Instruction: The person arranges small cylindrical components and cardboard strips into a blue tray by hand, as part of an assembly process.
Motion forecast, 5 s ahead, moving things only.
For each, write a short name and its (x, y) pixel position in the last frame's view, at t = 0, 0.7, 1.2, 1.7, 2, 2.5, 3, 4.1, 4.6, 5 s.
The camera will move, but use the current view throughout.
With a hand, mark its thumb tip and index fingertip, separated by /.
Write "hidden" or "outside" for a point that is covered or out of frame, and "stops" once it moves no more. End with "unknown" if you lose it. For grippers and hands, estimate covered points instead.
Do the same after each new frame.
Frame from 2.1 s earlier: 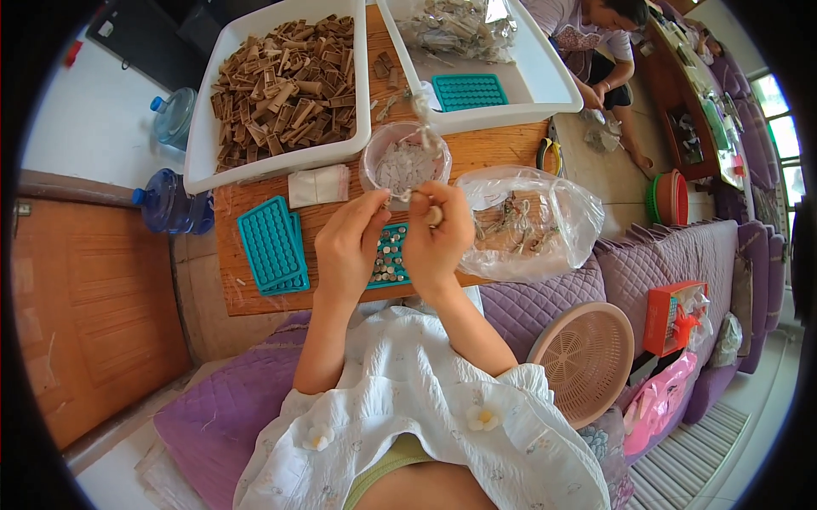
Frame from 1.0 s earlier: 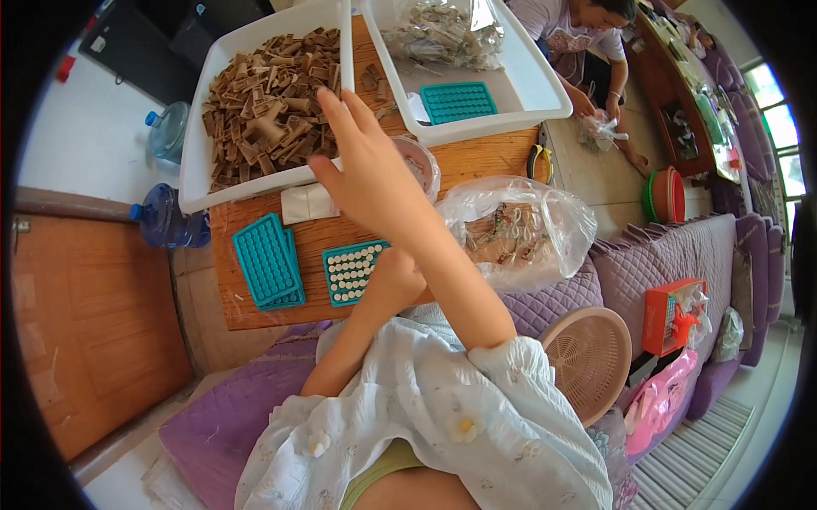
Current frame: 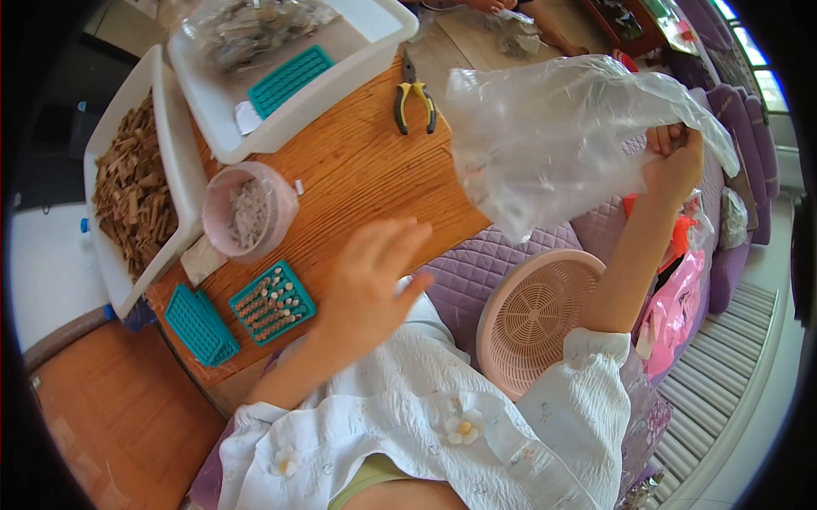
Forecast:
clear plastic bag of wire scraps: (562, 140) (453, 157) (453, 157) (453, 157) (453, 157) (453, 157) (453, 157) (453, 157) hidden hidden
left hand: (419, 275)/(428, 230) (393, 224)/(403, 205) (454, 223)/(454, 220) (405, 268)/(403, 279) (401, 260)/(403, 266) (420, 259)/(419, 260) (433, 227)/(431, 223) (325, 343)/(330, 334) (272, 319)/(267, 314) (274, 297)/(262, 290)
right hand: (688, 116)/(682, 124) (526, 152)/(529, 131) (570, 238)/(565, 226) (564, 247)/(558, 239) (563, 246)/(556, 238) (564, 246)/(559, 238) (551, 229)/(556, 218) (472, 115)/(469, 125) (469, 145)/(471, 125) (319, 271)/(294, 251)

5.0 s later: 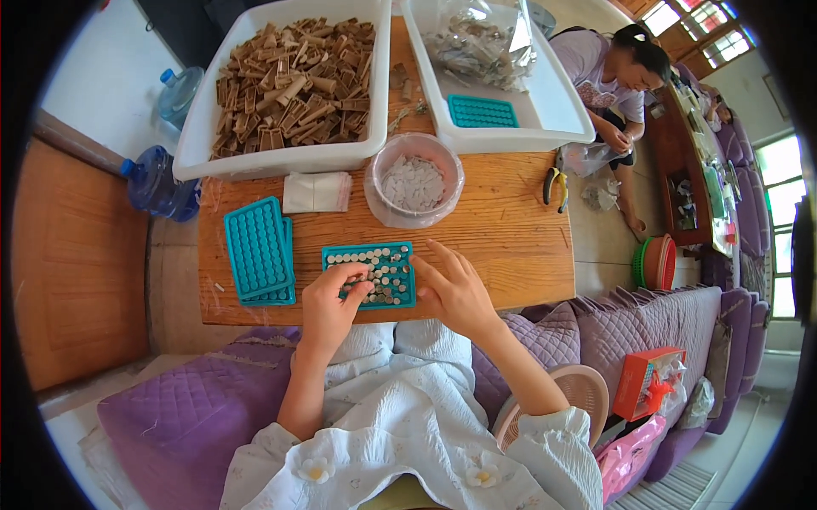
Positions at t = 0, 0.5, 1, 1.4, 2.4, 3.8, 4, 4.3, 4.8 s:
left hand: (368, 284)/(363, 271) (378, 277)/(373, 264) (384, 295)/(376, 282) (361, 302)/(348, 292) (387, 300)/(373, 295) (403, 307)/(389, 299) (399, 307)/(385, 301) (387, 315)/(392, 304) (409, 340)/(414, 333)
right hand: (422, 289)/(417, 260) (403, 291)/(400, 263) (407, 289)/(407, 257) (395, 300)/(402, 261) (388, 313)/(391, 284) (409, 294)/(410, 272) (405, 297)/(407, 271) (413, 297)/(413, 277) (417, 338)/(412, 328)

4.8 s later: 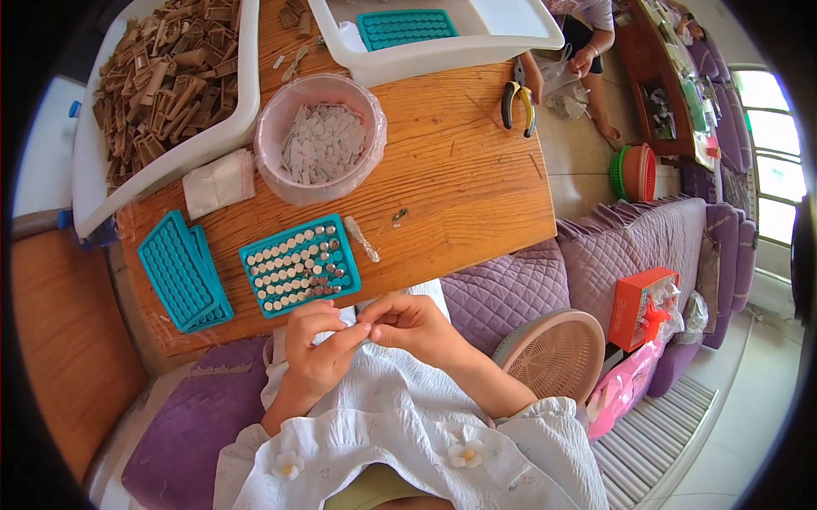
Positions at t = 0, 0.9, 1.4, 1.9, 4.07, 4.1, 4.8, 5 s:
coiled wire with small circuit board: (361, 238) (360, 227) (455, 181) (439, 192) stops
left hand: (364, 332)/(365, 329) (402, 262)/(381, 249) (473, 257)/(496, 195) (452, 260)/(468, 204) (320, 304)/(325, 264) (319, 305)/(322, 263) (319, 315)/(319, 275) (323, 313)/(322, 273)
right hand: (370, 332)/(362, 321) (471, 298)/(474, 290) (462, 303)/(461, 294) (454, 308)/(450, 298) (360, 253)/(355, 230) (361, 254)/(354, 230) (360, 285)/(345, 255) (360, 288)/(343, 258)

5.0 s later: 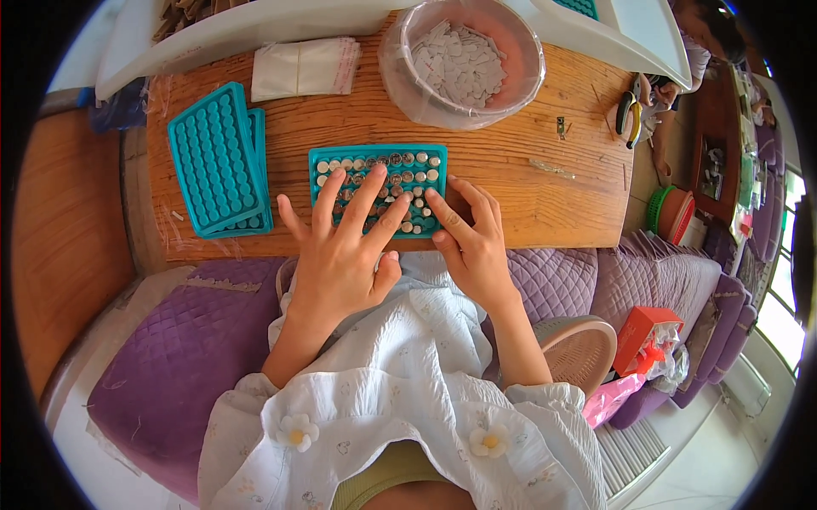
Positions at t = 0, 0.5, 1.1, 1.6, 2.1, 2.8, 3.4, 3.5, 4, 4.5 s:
coiled wire with small circuit board: (553, 168) (553, 168) (553, 168) (553, 168) (553, 168) (571, 159) hidden hidden hidden hidden
bunch of wire and circuit scraps: hidden hidden outside hidden hidden (666, 205) (658, 227) (664, 228) (656, 203) (572, 165)
pink bowl of white tabs: (462, 62) (462, 62) (459, 66) (452, 87) stops
left hand: (387, 251)/(401, 206) (391, 249)/(402, 198) (445, 156)/(454, 118) (443, 165)/(443, 151) (442, 170)/(443, 152) (554, 164)/(552, 157) (592, 251)/(601, 235) (555, 264)/(563, 252) (368, 265)/(380, 255) (308, 246)/(313, 259)
right hand: (432, 234)/(429, 196) (422, 234)/(425, 190) outside outside (448, 5)/outside (679, 203)/(673, 189) (673, 226)/(665, 226) (680, 230)/(673, 227) (669, 207)/(662, 199) (582, 160)/(574, 160)

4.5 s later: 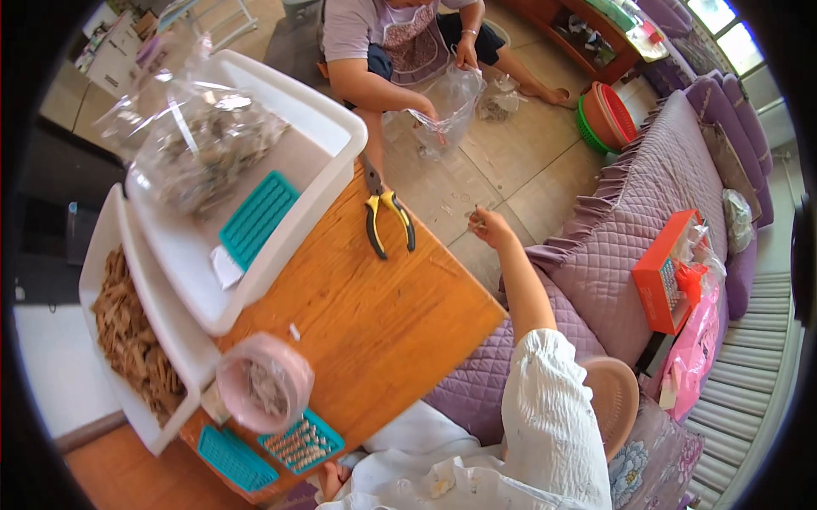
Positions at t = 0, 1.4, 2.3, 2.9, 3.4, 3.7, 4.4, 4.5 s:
bunch of wire and circuit scraps: (475, 219) (451, 246) hidden hidden hidden hidden hidden hidden
left hand: (320, 461)/(332, 464) (334, 446)/(343, 453) (329, 460)/(337, 464) (326, 450)/(336, 455) (338, 476)/(336, 472) (325, 470)/(314, 454) (305, 446)/(295, 421) (302, 445)/(297, 418)
right hand: (477, 206)/(472, 213) (465, 245)/(464, 247) unknown

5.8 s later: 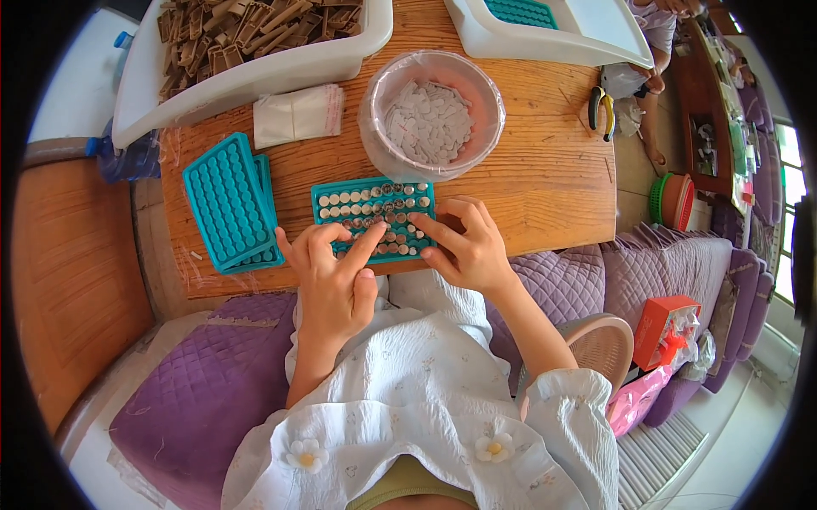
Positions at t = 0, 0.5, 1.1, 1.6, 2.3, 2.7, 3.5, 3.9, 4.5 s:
left hand: (367, 271)/(382, 231) (369, 273)/(385, 237) (403, 273)/(413, 239) (393, 284)/(401, 251) (378, 272)/(383, 232) (380, 271)/(385, 235) (388, 262)/(387, 232) (384, 257)/(386, 237) (387, 274)/(391, 245)
right hand: (426, 250)/(418, 222) (431, 257)/(420, 232) (441, 254)/(431, 236) (441, 252)/(435, 230) (439, 252)/(435, 231) (439, 251)/(435, 232) (438, 250)/(435, 232) (438, 253)/(434, 234) (433, 274)/(421, 254)

